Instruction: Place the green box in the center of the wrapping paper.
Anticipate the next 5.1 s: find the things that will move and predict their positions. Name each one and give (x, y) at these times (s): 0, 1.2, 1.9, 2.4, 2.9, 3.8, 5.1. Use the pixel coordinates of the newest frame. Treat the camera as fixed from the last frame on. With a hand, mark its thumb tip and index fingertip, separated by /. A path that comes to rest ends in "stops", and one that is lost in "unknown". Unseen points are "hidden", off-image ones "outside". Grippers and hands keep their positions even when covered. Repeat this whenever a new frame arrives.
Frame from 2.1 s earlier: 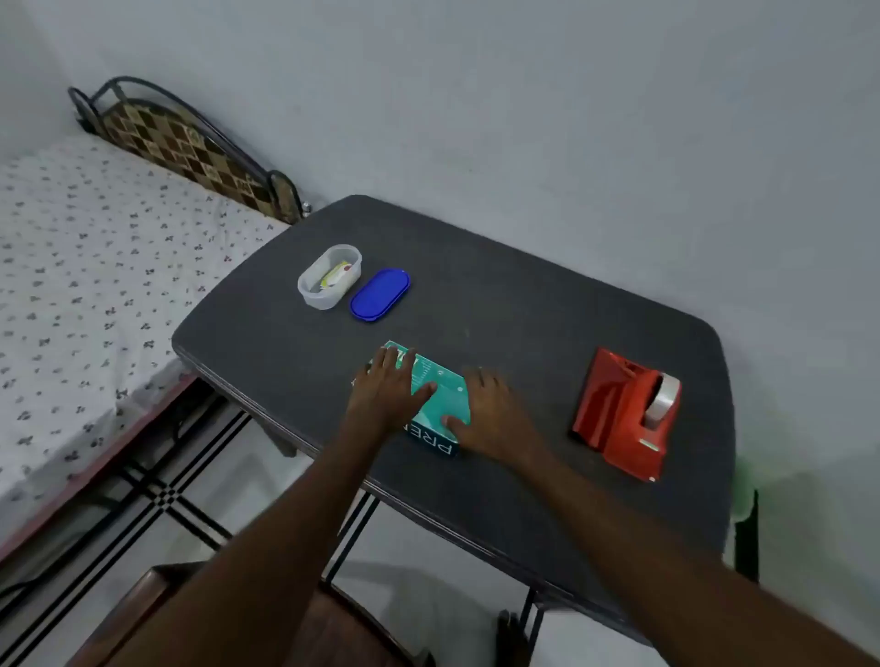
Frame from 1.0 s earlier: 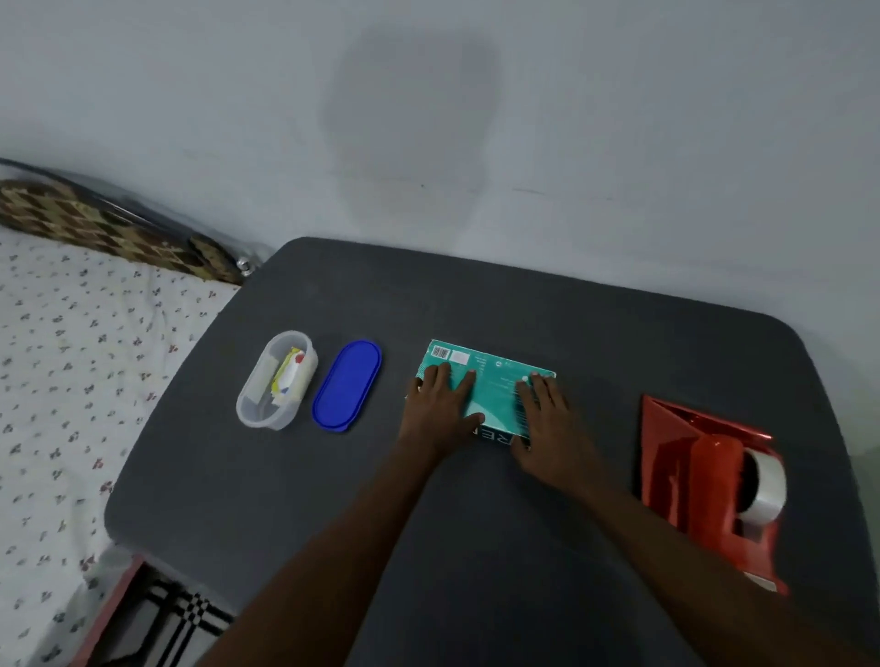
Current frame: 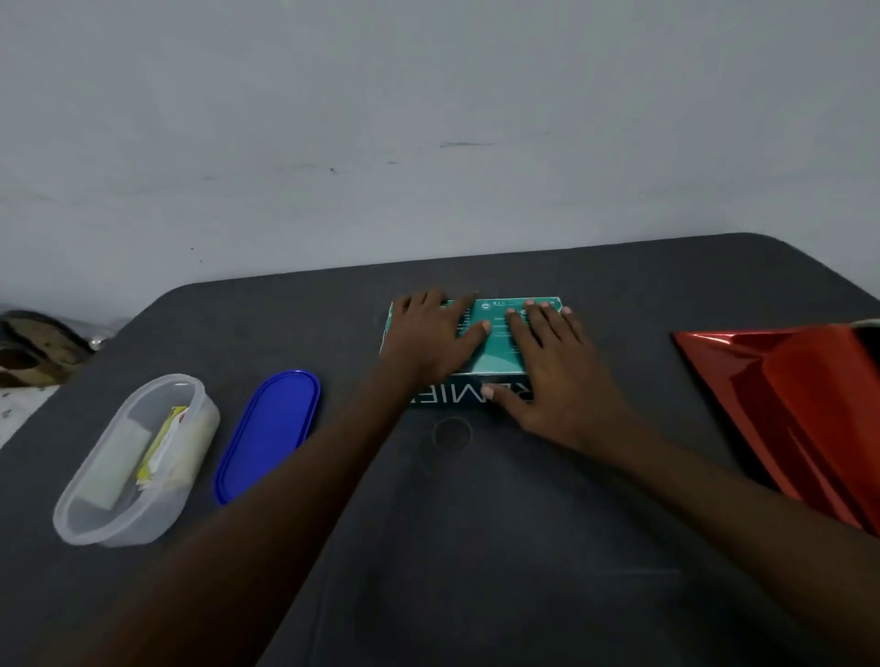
green Premier box: (481, 345) (305, 614) (216, 594) (178, 605) stops
red and silver wrapping paper: (756, 406) (756, 406) (756, 406) (756, 406) (762, 424) (667, 439) (561, 487)
red tape dispenser: (842, 413) (842, 413) (842, 413) (842, 413) (868, 421) (842, 469) (780, 644)
left hand: (481, 319)/(469, 290) (244, 661)/(196, 622) (125, 653)/(90, 599) (427, 505)/(399, 505) (798, 426)/(752, 474) (610, 457)/(605, 481) (531, 488)/(527, 497)
right hand: (483, 381)/(515, 312) (315, 659)/(337, 666) (202, 624)/(248, 611) (539, 528)/(572, 483) outside (845, 514)/outside (646, 552)/(633, 550)

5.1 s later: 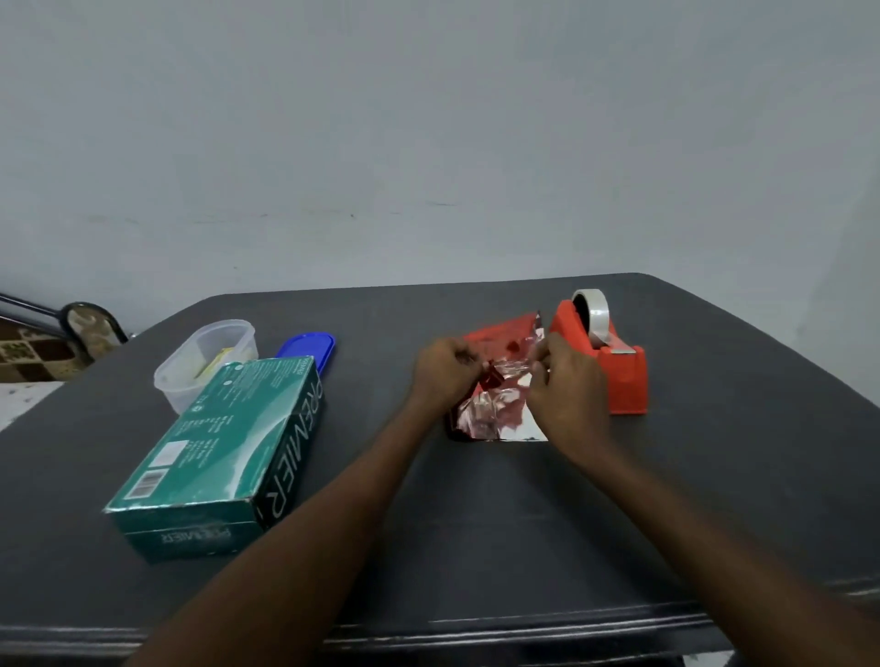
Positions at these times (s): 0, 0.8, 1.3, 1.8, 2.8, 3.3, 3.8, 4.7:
red and silver wrapping paper: (505, 385) (466, 370) (485, 368) (483, 393) (452, 403) (455, 405) (456, 406) (441, 416)
left hand: (482, 367)/(480, 372) (436, 356)/(447, 344) (445, 405)/(426, 338) (447, 427)/(418, 351) (403, 349)/(391, 339) (431, 358)/(408, 339) (449, 384)/(416, 358) (342, 346)/(310, 339)
right hand: (544, 364)/(536, 363) (484, 401)/(489, 394) (510, 296)/(498, 298) (456, 304)/(459, 296) (466, 369)/(482, 368) (473, 379)/(487, 376) (471, 381)/(489, 366) (389, 343)/(395, 345)

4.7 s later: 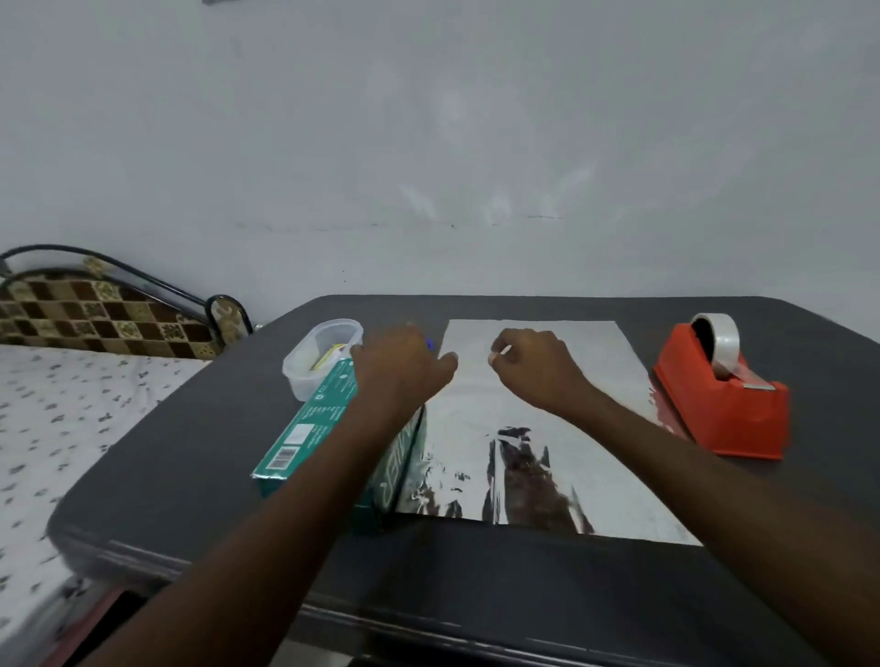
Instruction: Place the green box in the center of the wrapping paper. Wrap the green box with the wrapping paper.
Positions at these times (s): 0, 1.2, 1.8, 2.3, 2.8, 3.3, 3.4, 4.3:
green Premier box: (330, 426) (535, 329) (543, 354) stops
left hand: (450, 352)/(419, 343) (515, 350)/(469, 323) (516, 363)/(491, 350) (502, 344)/(462, 335) (483, 297)/(473, 316) (480, 325)/(476, 317) (478, 329)/(478, 323) (480, 319)/(485, 312)
right hand: (492, 353)/(496, 356) (586, 312)/(594, 322) (599, 342)/(611, 372) (585, 333)/(627, 322) (518, 368)/(538, 325) (516, 369)/(535, 325) (515, 371)/(534, 327) (513, 370)/(546, 321)

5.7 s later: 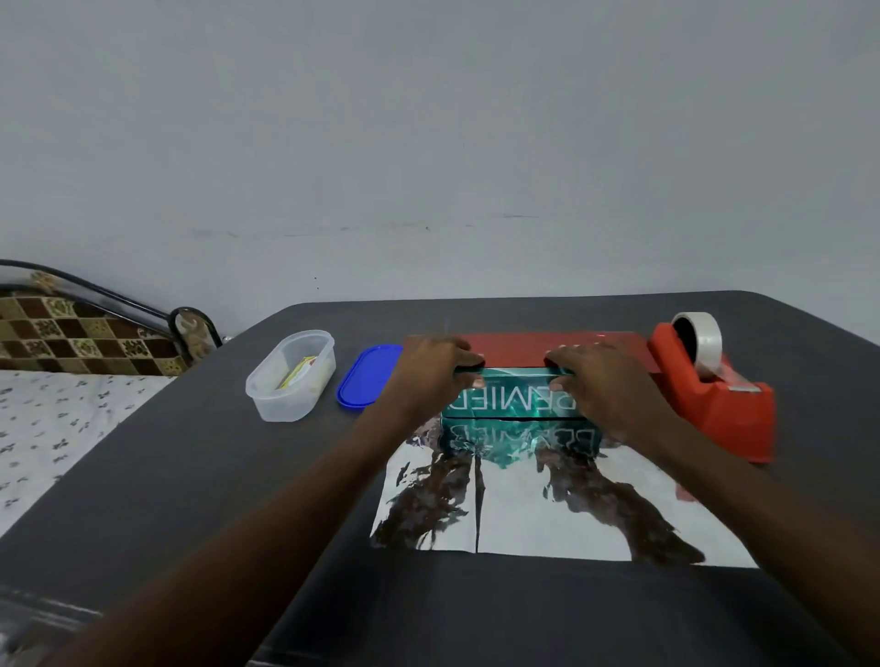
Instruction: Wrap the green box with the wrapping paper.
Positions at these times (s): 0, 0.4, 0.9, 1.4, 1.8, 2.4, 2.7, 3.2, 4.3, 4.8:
left hand: (485, 374)/(485, 354) (480, 377)/(480, 364) (481, 382)/(478, 372) (453, 390)/(452, 389) (454, 353)/(452, 354) (493, 367)/(501, 367) (488, 368)/(496, 365) (490, 370)/(497, 367) (496, 368)/(508, 365) (507, 372)/(512, 364)
right hand: (552, 376)/(549, 362) (565, 385)/(551, 362) (559, 381)/(557, 370) (554, 385)/(569, 389) (559, 386)/(568, 386) (551, 406)/(550, 387) (527, 437)/(524, 407) (540, 393)/(538, 394) (537, 386)/(530, 381) (535, 380)/(528, 375)

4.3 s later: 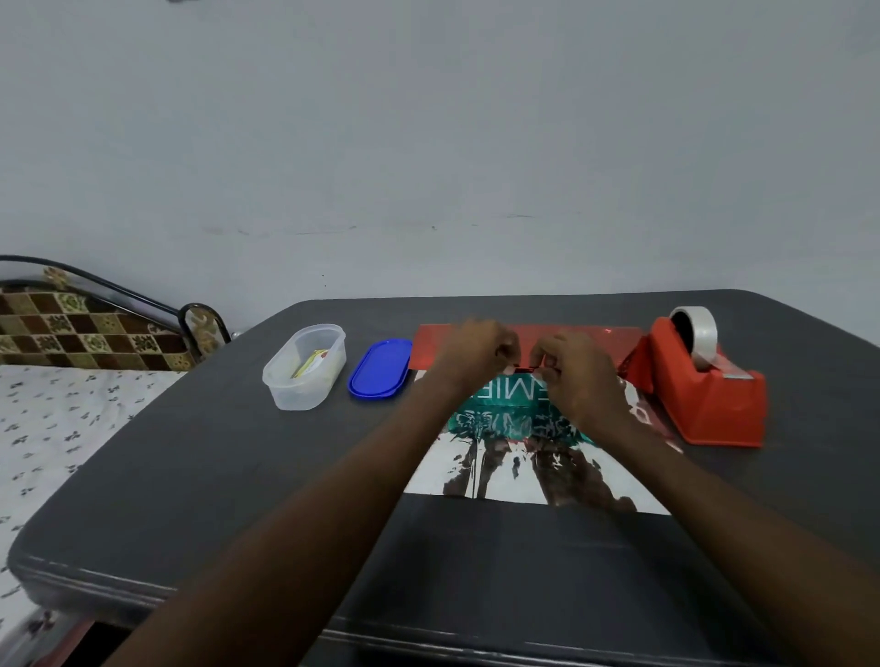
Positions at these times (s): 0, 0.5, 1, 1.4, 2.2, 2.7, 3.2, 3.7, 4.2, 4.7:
right hand: (541, 375)/(535, 371) (540, 370)/(533, 365) (684, 329)/(687, 337) (741, 363)/(749, 361) (757, 363)/(763, 371) (734, 400)/(735, 416) (585, 366)/(591, 381) (536, 364)/(540, 382) (553, 382)/(560, 391) (554, 365)/(549, 353)

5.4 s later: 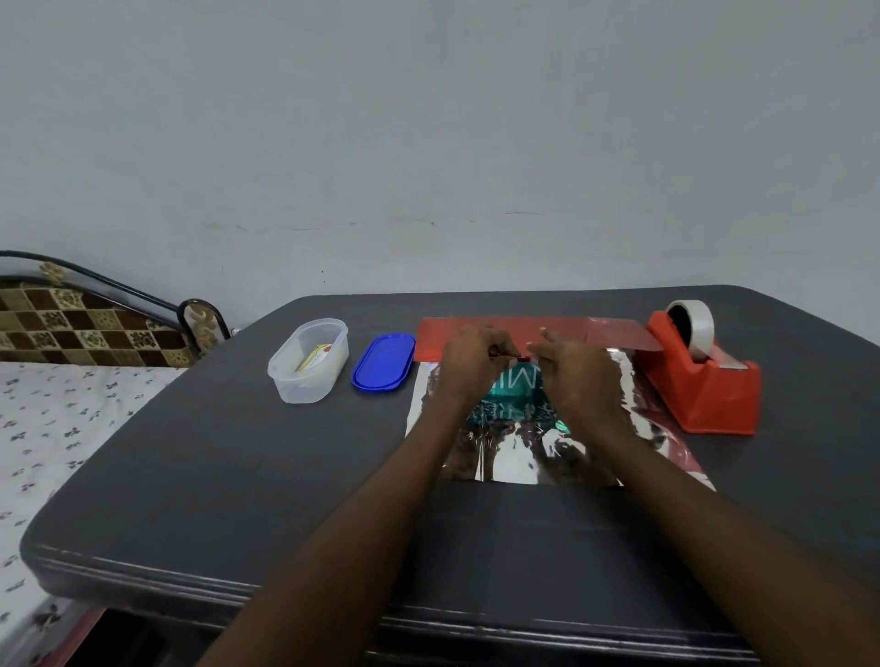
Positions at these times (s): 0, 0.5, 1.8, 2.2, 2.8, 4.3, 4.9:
red tape dispenser: (701, 373) (701, 373) (720, 379) (721, 379) (723, 378) (706, 371) (706, 371)
left hand: (512, 363)/(513, 358) (512, 363)/(513, 355) (722, 408)/(704, 301) (717, 409)/(699, 302) (703, 417)/(694, 307) (538, 348)/(549, 349) (544, 350)/(549, 348)
right hand: (541, 352)/(532, 341) (602, 359)/(590, 349) (722, 366)/(737, 362) (739, 343)/(737, 344) (746, 383)/(744, 400) (589, 343)/(603, 345) (569, 354)/(595, 350)

